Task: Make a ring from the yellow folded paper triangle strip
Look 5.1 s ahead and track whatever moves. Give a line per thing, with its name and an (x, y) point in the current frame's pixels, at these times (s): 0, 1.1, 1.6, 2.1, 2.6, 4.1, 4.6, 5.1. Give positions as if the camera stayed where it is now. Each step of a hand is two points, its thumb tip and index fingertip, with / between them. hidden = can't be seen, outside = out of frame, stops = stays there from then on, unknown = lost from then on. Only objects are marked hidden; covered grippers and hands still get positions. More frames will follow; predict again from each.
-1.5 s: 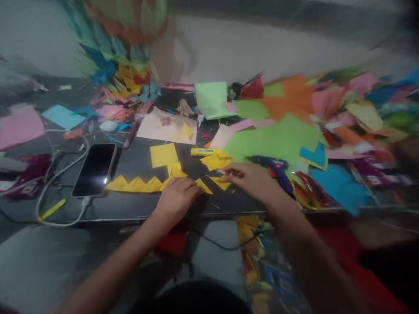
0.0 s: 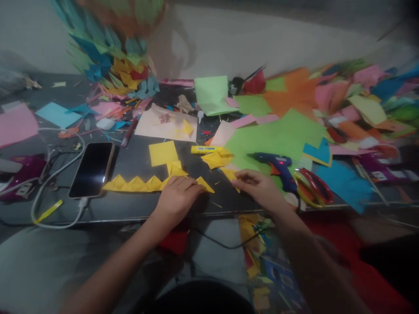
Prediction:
yellow folded paper triangle strip: (157, 185) (155, 184) (155, 184) (156, 184) (157, 184) (168, 185) stops
blue hot glue gun: (280, 166) (280, 166) (280, 166) (280, 166) (280, 166) (280, 166) (286, 161) (269, 181)
yellow folded paper triangle: (230, 176) (211, 186) (211, 186) (211, 187) (211, 186) (215, 187) (219, 188) (220, 191)
left hand: (201, 189)/(202, 189) (203, 188)/(202, 185) (202, 189)/(202, 189) (204, 190)/(202, 188) (202, 191)/(199, 191) (212, 217)/(206, 192) (213, 188)/(212, 186) (214, 192)/(213, 194)
right hand: (231, 180)/(232, 179) (216, 185)/(210, 186) (217, 185)/(210, 188) (217, 186)/(210, 189) (217, 190)/(209, 187) (255, 183)/(252, 176) (284, 167)/(289, 171) (258, 191)/(272, 184)

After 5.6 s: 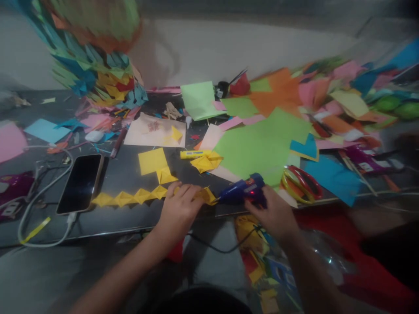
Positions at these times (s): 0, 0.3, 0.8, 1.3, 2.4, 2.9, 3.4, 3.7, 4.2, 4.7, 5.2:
yellow folded paper triangle strip: (156, 194) (156, 194) (160, 186) (160, 185) (155, 186) stops
blue hot glue gun: (249, 189) (249, 190) (252, 189) (247, 182) (266, 161) stops
yellow folded paper triangle: (209, 196) (208, 196) (209, 196) (209, 196) (202, 193) stops
yellow folded paper triangle: (202, 164) (202, 164) (202, 164) (202, 164) (202, 162) (206, 167) (213, 189) (219, 198) (238, 204) (214, 191) (210, 195)
left hand: (200, 199)/(202, 202) (200, 199)/(202, 202) (200, 199)/(204, 200) (200, 198)/(203, 200) (198, 196)/(199, 191) (204, 189)/(198, 174) (213, 200)/(209, 189) (220, 206)/(213, 205) (219, 221)/(220, 215) (201, 197)/(201, 197) (200, 195)/(200, 195)
right hand: (247, 197)/(253, 196) (248, 196)/(253, 197) (253, 194)/(259, 198) (248, 188)/(254, 192) (202, 166)/(199, 157) (204, 175)/(212, 173) (220, 194)/(222, 191) (225, 207)/(223, 202) (238, 214)/(238, 211) (221, 193)/(218, 194) (218, 196)/(212, 197)

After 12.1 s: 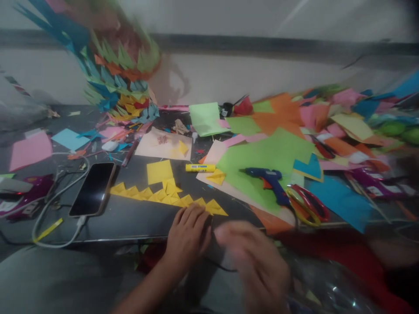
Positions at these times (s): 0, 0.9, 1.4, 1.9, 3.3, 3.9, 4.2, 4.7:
yellow folded paper triangle strip: (168, 199) (167, 197) (168, 199) (168, 202) (120, 210) (122, 209) stops
blue hot glue gun: (270, 179) (270, 179) (270, 179) (270, 179) (270, 179) (268, 175) (282, 168) (259, 185)
yellow folded paper triangle: (215, 208) (212, 205) (212, 206) (219, 209) (183, 204) (186, 205) stops
left hand: (207, 226)/(210, 213) (204, 227)/(208, 211) (206, 228)/(209, 212) (172, 216)/(174, 198) (176, 214)/(180, 209) (176, 208)/(180, 210) (181, 208)/(180, 212) (177, 209)/(181, 207)

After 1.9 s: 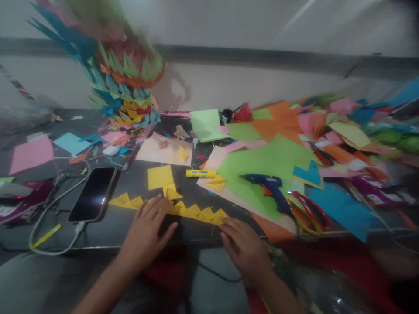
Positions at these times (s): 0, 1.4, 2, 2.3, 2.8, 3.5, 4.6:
yellow folded paper triangle strip: (169, 208) (120, 217) (123, 216) (123, 216) (124, 215) (124, 215) (129, 210)
blue hot glue gun: (270, 184) (270, 184) (269, 182) (283, 175) (261, 192) hidden (229, 210)
yellow folded paper triangle: (221, 216) (184, 210) (186, 212) (187, 212) (187, 212) (188, 213) (189, 217)
left hand: (173, 223)/(175, 205) (177, 221)/(181, 216) (177, 215)/(181, 217) (181, 215)/(181, 219) (178, 216)/(182, 214) (179, 216)/(181, 218) (181, 218)/(186, 222)
right hand: (225, 234)/(219, 227) (254, 195)/(254, 188) (271, 187)/(277, 191) (282, 183)/(287, 185) (266, 202)/(268, 198) unknown

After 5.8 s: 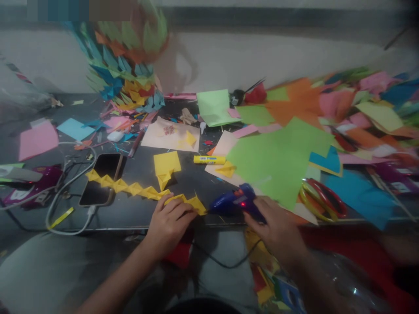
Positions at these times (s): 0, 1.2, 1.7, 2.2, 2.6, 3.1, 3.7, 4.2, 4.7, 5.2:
blue hot glue gun: (240, 201) (274, 174) (270, 174) stops
yellow folded paper triangle: (164, 181) (164, 181) (164, 181) (165, 172) (209, 191) (222, 203) (210, 204) (205, 203) stops
left hand: (191, 214)/(197, 214) (190, 211)/(196, 212) (190, 208)/(195, 210) (189, 205)/(194, 205) (188, 206)/(193, 204) (189, 206)/(194, 204) (189, 208)/(196, 206) (188, 207)/(196, 203) (189, 206)/(196, 201) (196, 207)/(198, 203)
right hand: (247, 210)/(245, 202) (261, 187)/(279, 176) (185, 176)/(178, 176) (170, 177)/(171, 178) (213, 196)/(217, 198) (224, 205)/(219, 203) (210, 202)/(206, 202) (205, 201)/(199, 202) (205, 203)/(200, 206) (206, 205)/(202, 206)

